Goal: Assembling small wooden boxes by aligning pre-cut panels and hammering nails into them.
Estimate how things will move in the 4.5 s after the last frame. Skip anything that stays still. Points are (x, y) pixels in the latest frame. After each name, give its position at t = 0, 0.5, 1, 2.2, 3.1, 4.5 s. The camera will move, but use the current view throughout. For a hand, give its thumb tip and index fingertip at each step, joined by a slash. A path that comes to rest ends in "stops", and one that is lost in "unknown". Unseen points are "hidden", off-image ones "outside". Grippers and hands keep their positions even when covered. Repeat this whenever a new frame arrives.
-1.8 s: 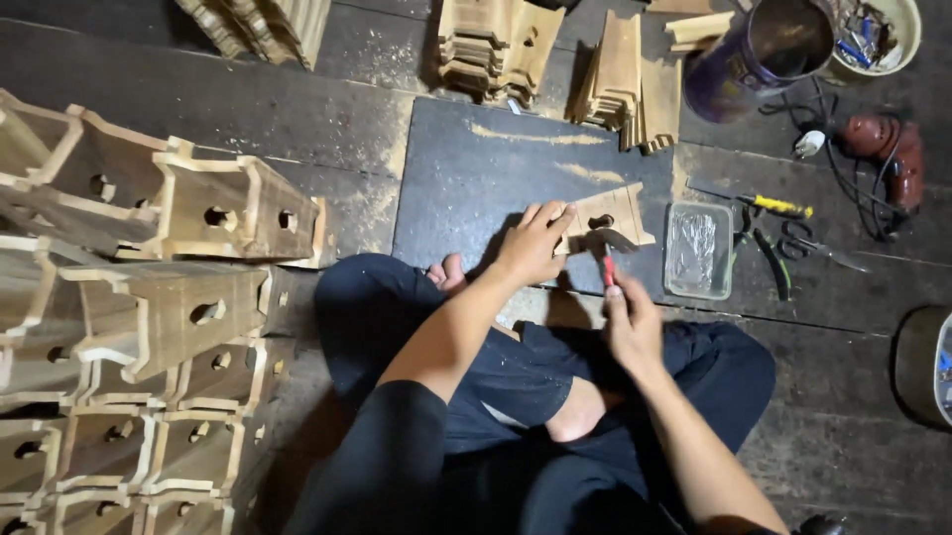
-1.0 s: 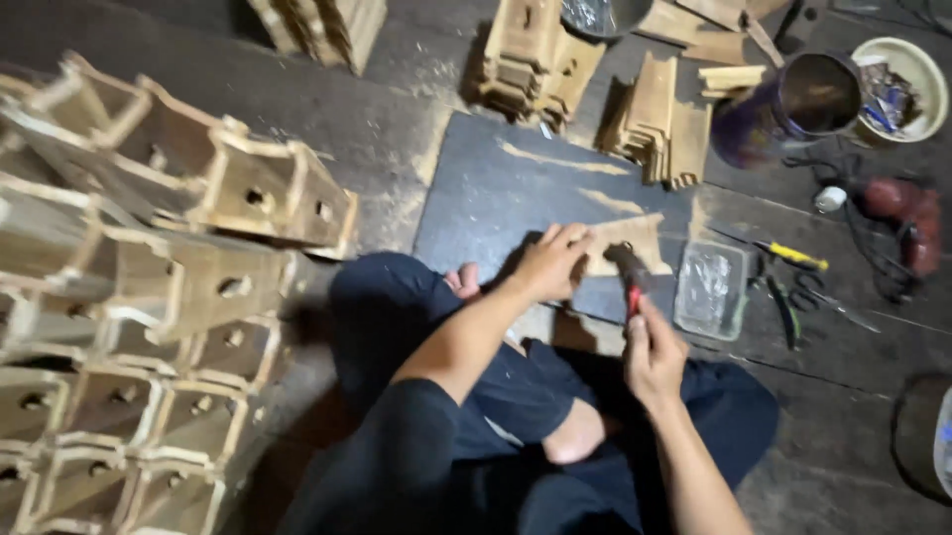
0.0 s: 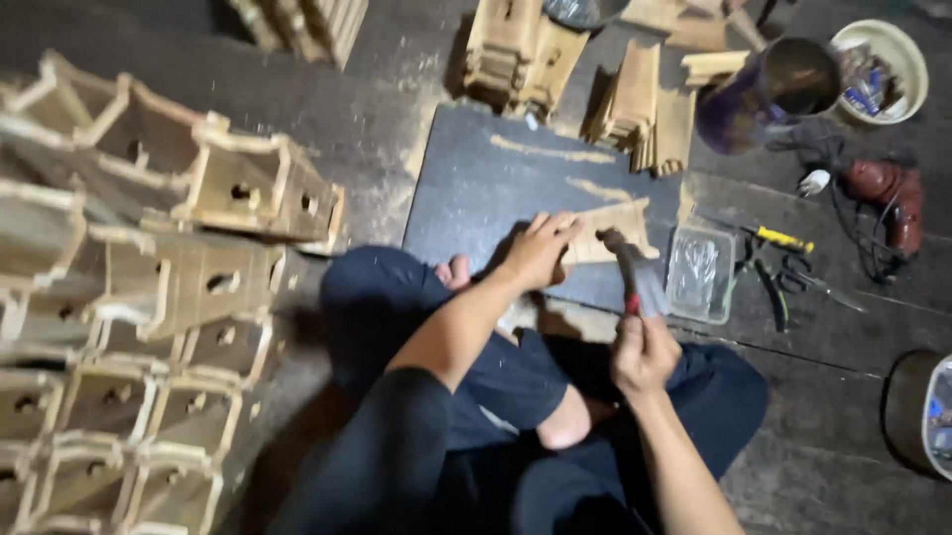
claw hammer with red and black handle: (629, 285) (584, 333) (577, 343) stops
tapered wooden box with keyhole cutouts: (602, 233) (608, 238) (633, 218) (640, 251) (581, 241) (579, 238)
left hand: (562, 271)/(582, 225) (582, 280)/(590, 211) (604, 249)/(593, 200) (592, 265)/(597, 214) (564, 277)/(566, 217) (561, 276)/(568, 217)
right hand: (636, 319)/(629, 307) (601, 359)/(602, 350) (658, 283)/(663, 277) (710, 270)/(712, 264) (590, 264)/(594, 265) (595, 266)/(588, 246)

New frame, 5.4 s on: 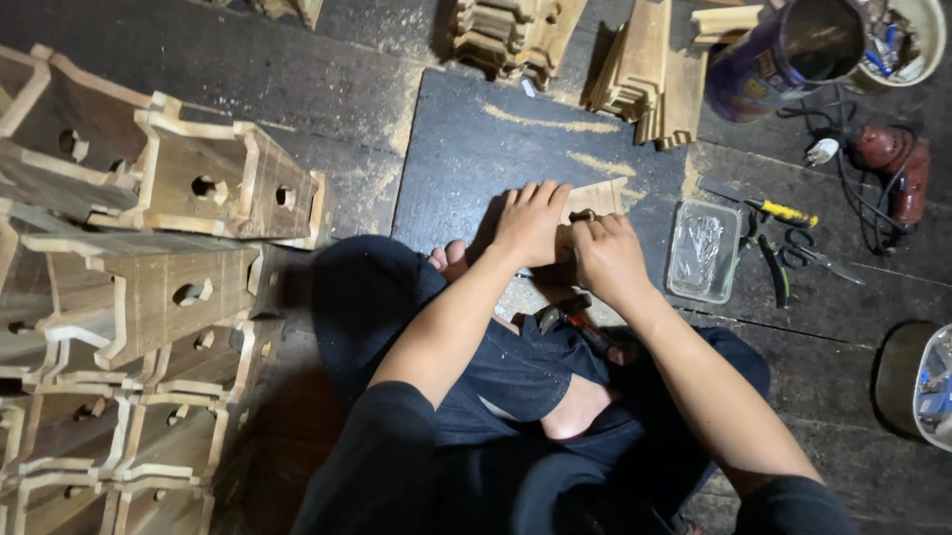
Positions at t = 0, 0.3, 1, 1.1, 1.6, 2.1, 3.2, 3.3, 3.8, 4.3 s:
claw hammer with red and black handle: (577, 321) (585, 293) (655, 272) (644, 270) (626, 267) (657, 262) (625, 266) (611, 270) (595, 303) (590, 314)
tapered wooden box with keyhole cutouts: (582, 213) (588, 212) (588, 212) (588, 212) (590, 210) (589, 214) (585, 209) (585, 213) (605, 206) (670, 241)
left hand: (560, 247)/(569, 189) (571, 250)/(586, 197) (575, 239)/(585, 234) (577, 241)/(585, 236) (586, 243)/(590, 232) (568, 251)/(569, 229) (567, 250)/(569, 223) (572, 251)/(571, 225) (597, 248)/(600, 174) (642, 268)/(689, 199)
right hand: (582, 242)/(580, 240) (593, 293)/(596, 255) (653, 304)/(668, 266) (644, 300)/(658, 263) (629, 299)/(637, 266) (652, 296)/(670, 268) (623, 297)/(634, 271) (613, 299)/(617, 277) (605, 329)/(608, 319) (607, 324)/(624, 291)

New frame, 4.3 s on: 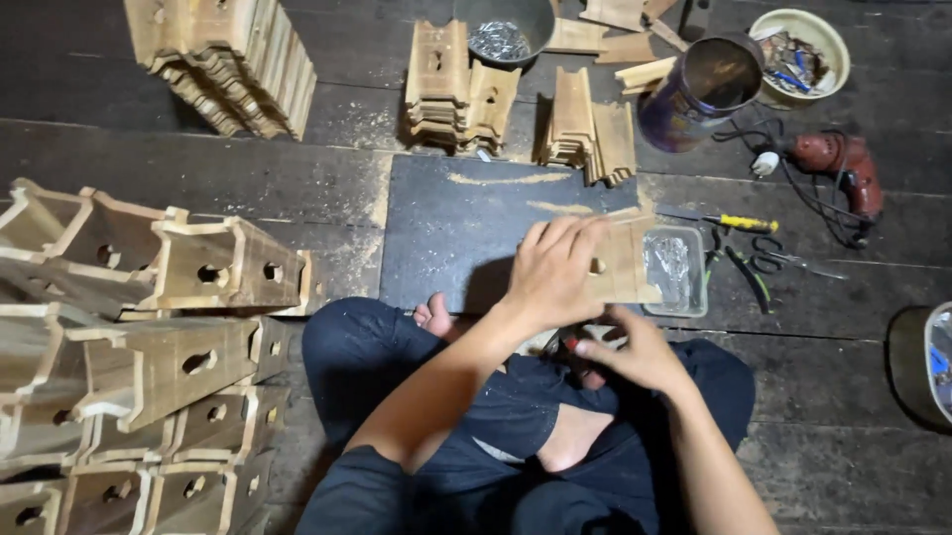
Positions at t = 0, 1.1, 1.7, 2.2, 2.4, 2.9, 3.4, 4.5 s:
claw hammer with red and black handle: (573, 345) (578, 336) (621, 340) (628, 301) (630, 293) (626, 281) (629, 307) hidden
tapered wooden box with keyhole cutouts: (607, 262) (536, 263) (570, 218) (574, 257) (566, 263) (567, 265) (570, 258) (618, 348)
left hand: (591, 290)/(610, 223) (535, 285)/(512, 248) (563, 243)/(547, 226) (548, 233)/(542, 253) (553, 223)/(543, 235) (558, 225)/(542, 236) (553, 222)/(541, 226) (544, 368)/(607, 284)
right hand: (577, 347)/(592, 316) (573, 377)/(575, 345) (620, 366)/(642, 334) (629, 314)/(645, 284) (623, 311)/(640, 282) (620, 297)/(631, 274) (620, 328)/(631, 305) (600, 364)/(672, 260)

